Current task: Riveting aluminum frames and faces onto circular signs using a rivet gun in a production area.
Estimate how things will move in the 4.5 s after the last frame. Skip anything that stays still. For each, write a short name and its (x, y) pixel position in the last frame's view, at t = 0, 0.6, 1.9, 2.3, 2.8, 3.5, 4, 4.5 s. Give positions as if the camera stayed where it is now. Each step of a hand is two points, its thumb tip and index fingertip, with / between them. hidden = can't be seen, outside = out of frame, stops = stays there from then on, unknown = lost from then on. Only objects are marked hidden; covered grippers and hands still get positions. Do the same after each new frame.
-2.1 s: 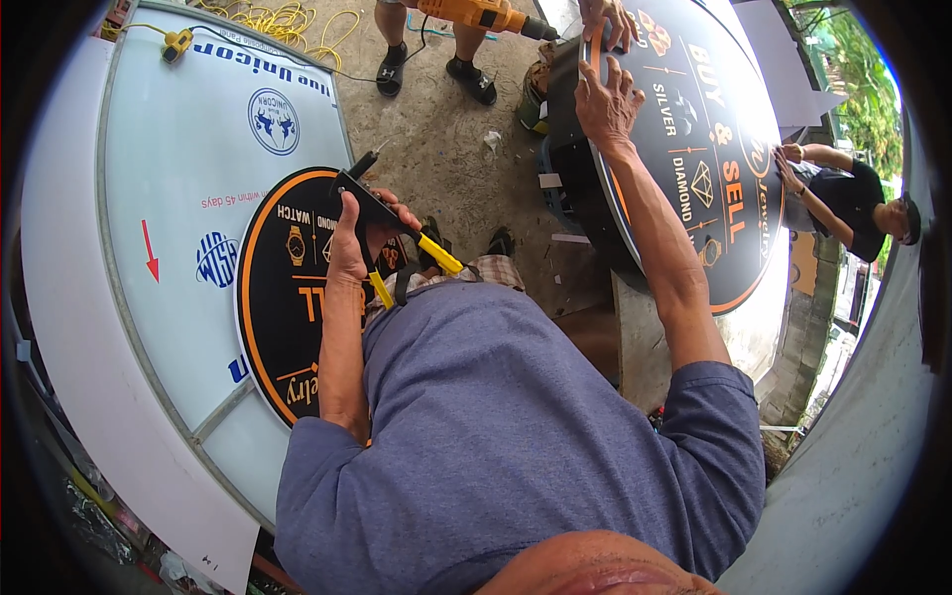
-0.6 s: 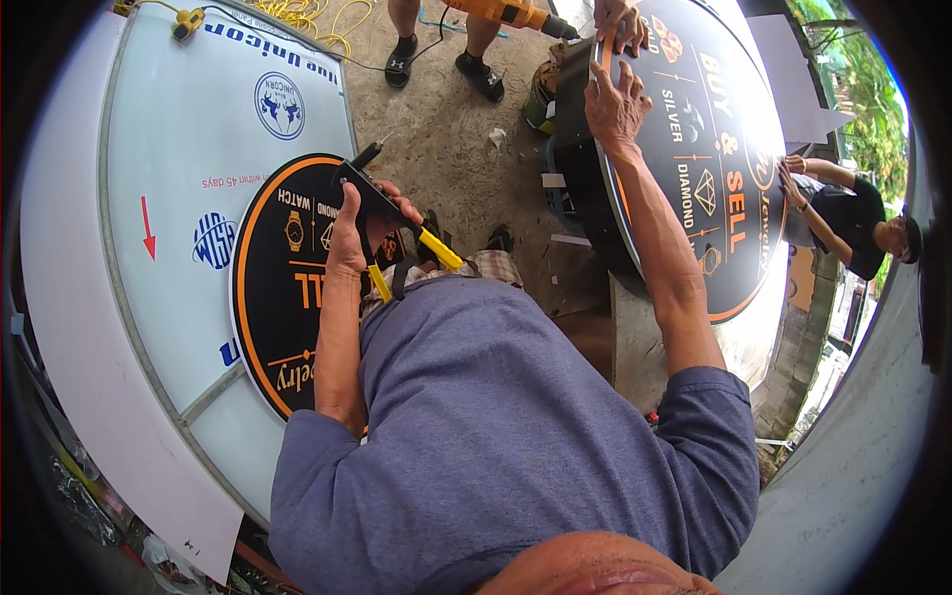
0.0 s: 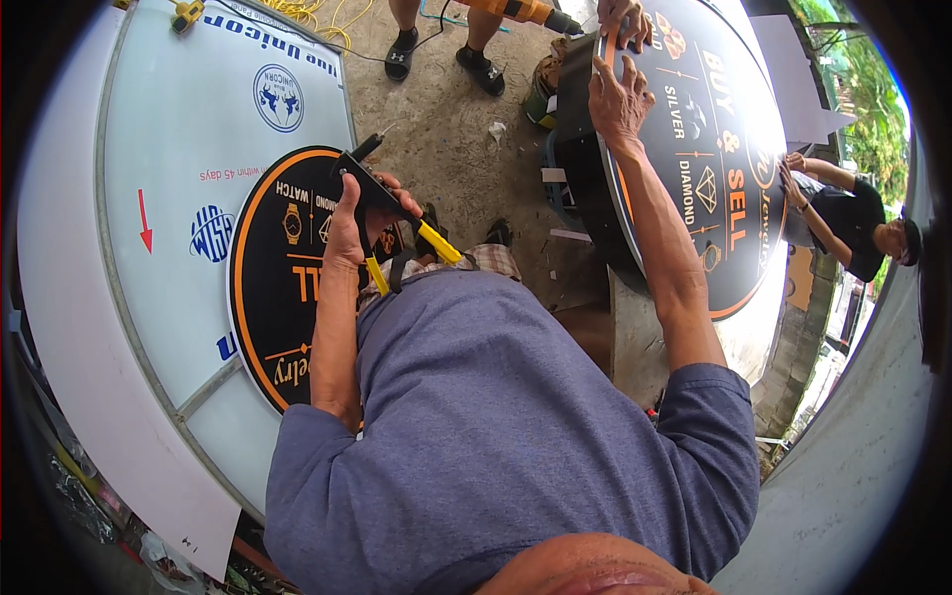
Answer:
black rivet gun with yellow handles: (375, 201) (375, 195) (363, 186) (364, 185) (380, 186) (385, 184) (420, 168) (420, 191)
left hand: (341, 174)/(396, 185) (341, 170)/(396, 182) (318, 164)/(372, 164) (332, 162)/(374, 164) (356, 165)/(389, 170) (366, 160)/(399, 168) (397, 138)/(437, 159) (395, 163)/(439, 178)

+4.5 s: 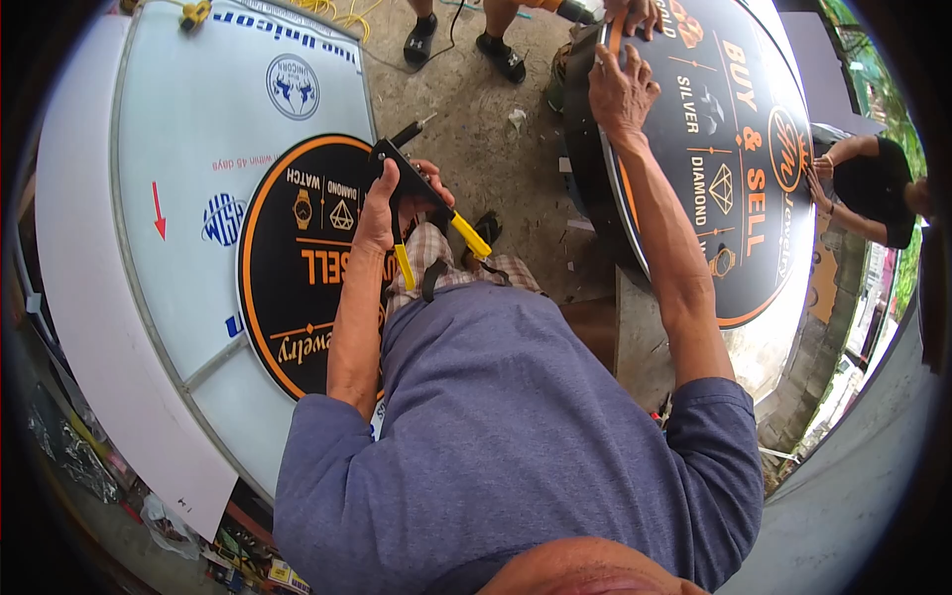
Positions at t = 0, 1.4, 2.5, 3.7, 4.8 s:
black rivet gun with yellow handles: (412, 184) (371, 166) (375, 158) hidden (388, 148)
left hand: (385, 158)/(433, 171) (341, 142)/(390, 153) (348, 132)/(395, 149) unknown
right hand: (594, 64)/(599, 45) (610, 76)/(612, 54) stops

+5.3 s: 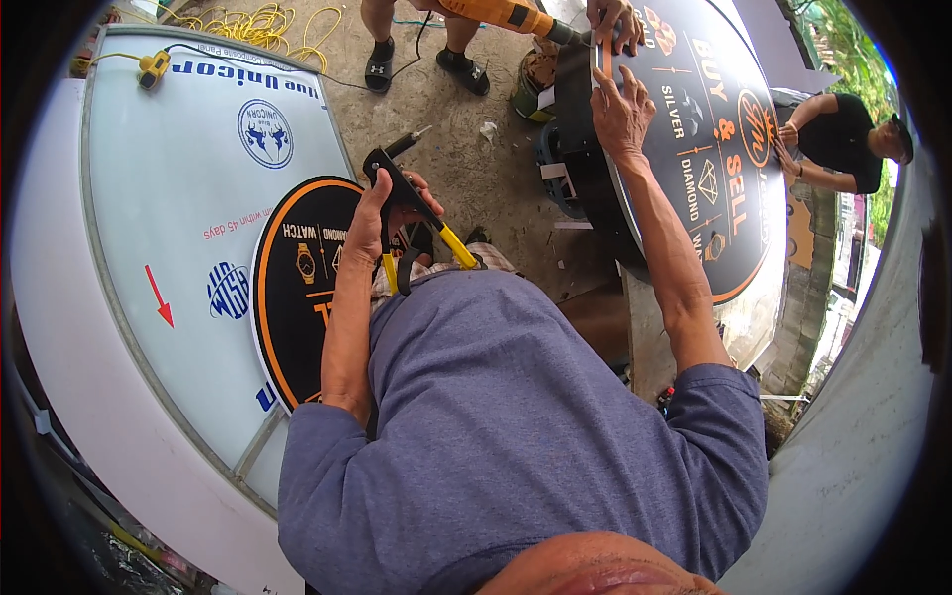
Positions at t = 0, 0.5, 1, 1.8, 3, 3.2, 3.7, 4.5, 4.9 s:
black rivet gun with yellow handles: (405, 195) (401, 197) (401, 197) (403, 199) (403, 201) (404, 199) (406, 195) (492, 121) (531, 81)

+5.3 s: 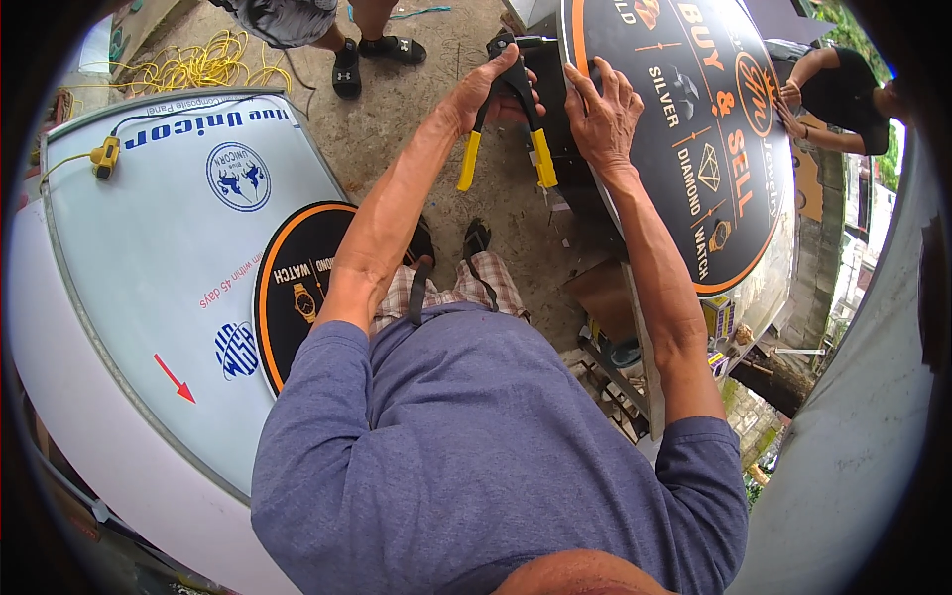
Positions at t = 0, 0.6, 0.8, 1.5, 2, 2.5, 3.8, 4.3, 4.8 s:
black rivet gun with yellow handles: (513, 80) (386, 211) (363, 236) (365, 304) (392, 343) (370, 353) (351, 352) stops
left hand: (510, 47)/(530, 81) (363, 182)/(400, 195) (330, 211)/(372, 215) (316, 306)/(356, 282) (352, 351)/(389, 325) (331, 362)/(368, 338) (315, 360)/(353, 333) (309, 360)/(347, 332) unknown
right hand: (571, 93)/(568, 69) (572, 93)/(569, 68) (571, 91)/(568, 68) (561, 78)/(561, 56) (561, 70)/(560, 45) (573, 70)/(570, 46) (574, 66)/(575, 40) (569, 69)/(579, 48) (569, 74)/(578, 52)

